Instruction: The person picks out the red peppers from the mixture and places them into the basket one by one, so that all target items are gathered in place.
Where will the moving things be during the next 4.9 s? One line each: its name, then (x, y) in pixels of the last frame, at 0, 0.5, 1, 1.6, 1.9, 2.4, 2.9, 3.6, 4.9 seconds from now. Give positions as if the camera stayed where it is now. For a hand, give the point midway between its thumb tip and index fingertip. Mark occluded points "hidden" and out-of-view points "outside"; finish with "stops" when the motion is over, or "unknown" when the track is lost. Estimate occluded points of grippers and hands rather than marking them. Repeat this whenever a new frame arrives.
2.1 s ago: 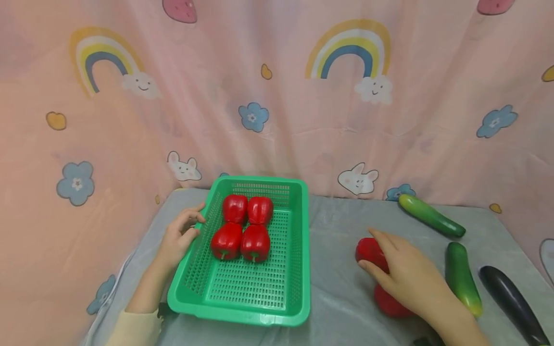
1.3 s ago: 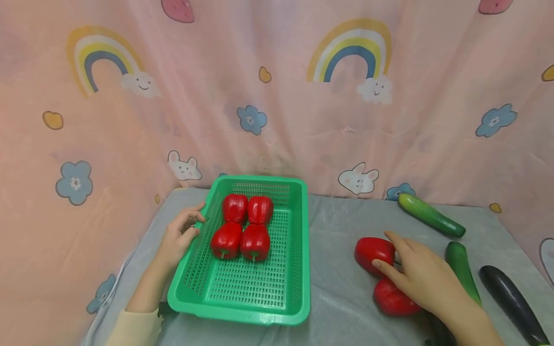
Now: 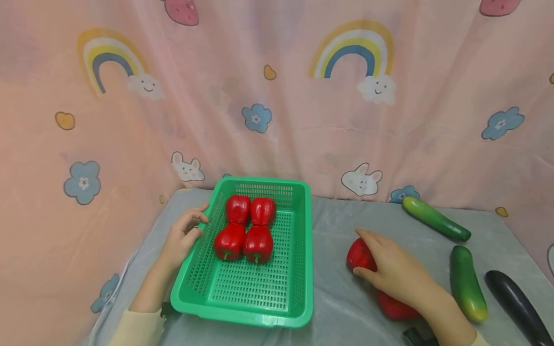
red bell pepper: (363, 256) (361, 254) (352, 251) (336, 254) (326, 254) (311, 256) (290, 258) (263, 261) (227, 258)
right hand: (361, 251) (360, 249) (353, 247) (336, 251) (327, 252) (310, 253) (289, 256) (262, 260) (224, 254)

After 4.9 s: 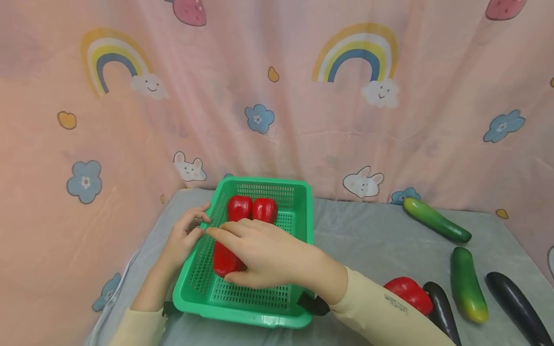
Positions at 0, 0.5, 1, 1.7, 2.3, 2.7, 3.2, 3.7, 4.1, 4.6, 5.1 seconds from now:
red bell pepper: (229, 259) (221, 261) (215, 270) (216, 278) (218, 279) stops
right hand: (226, 255) (216, 257) (212, 264) (215, 276) (217, 276) (219, 276) (219, 274) (218, 270) (216, 265) (214, 260) (222, 259)

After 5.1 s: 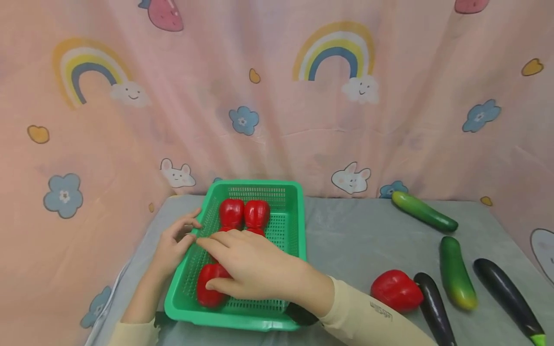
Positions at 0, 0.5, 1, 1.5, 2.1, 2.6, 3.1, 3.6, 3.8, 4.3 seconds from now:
right hand: (212, 263) (225, 273) (245, 274) (270, 272) (302, 268) (317, 273) (349, 275) (376, 280) (384, 281) (394, 282)

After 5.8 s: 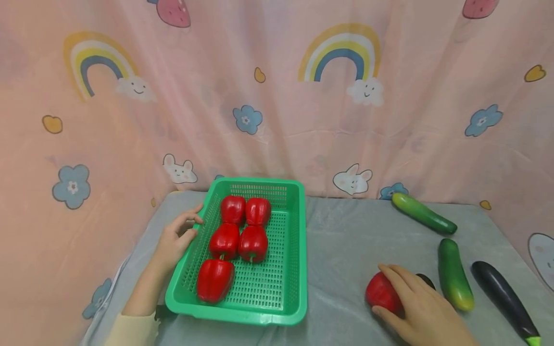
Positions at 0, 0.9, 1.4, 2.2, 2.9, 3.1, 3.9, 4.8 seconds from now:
red bell pepper: (385, 292) (371, 283) (354, 272) (332, 263) (312, 256) (304, 256) (280, 258) (261, 261)
right hand: (380, 289) (367, 280) (351, 271) (332, 261) (312, 255) (304, 254) (280, 259) (260, 261)

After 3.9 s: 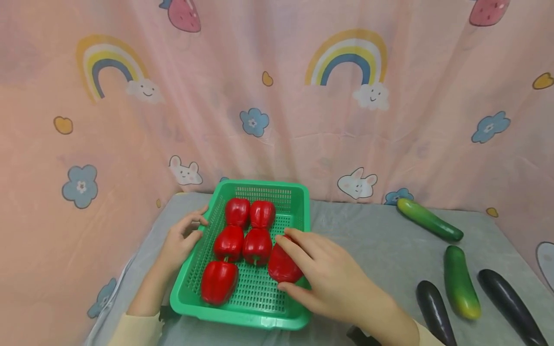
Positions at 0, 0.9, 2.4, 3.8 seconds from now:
red bell pepper: (286, 261) (266, 264) (246, 287) (250, 289)
right hand: (285, 262) (265, 264) (245, 285) (259, 264)

